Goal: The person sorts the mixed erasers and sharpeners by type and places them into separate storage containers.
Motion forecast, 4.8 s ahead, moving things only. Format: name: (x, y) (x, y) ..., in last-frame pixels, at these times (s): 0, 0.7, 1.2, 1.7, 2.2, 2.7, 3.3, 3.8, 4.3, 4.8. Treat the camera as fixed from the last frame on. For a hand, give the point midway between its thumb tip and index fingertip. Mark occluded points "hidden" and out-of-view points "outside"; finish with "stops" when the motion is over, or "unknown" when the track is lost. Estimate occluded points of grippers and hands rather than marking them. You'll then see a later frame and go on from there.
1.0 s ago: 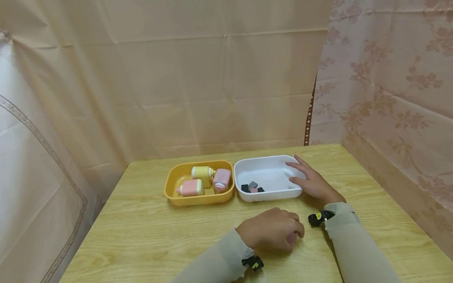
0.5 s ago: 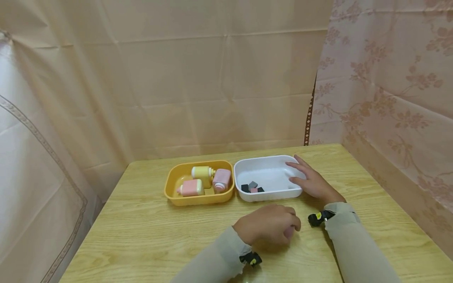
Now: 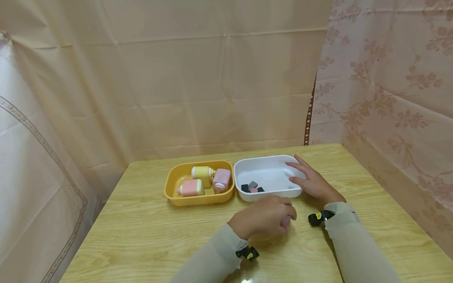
small pink-purple eraser: (285, 222) (277, 203) (269, 193) (263, 186) (258, 182) (253, 179) (253, 180) hidden hidden hidden
left hand: (290, 223) (282, 205) (275, 195) (269, 187) (265, 184) (259, 180) (259, 181) (259, 181) (259, 180) (259, 177)

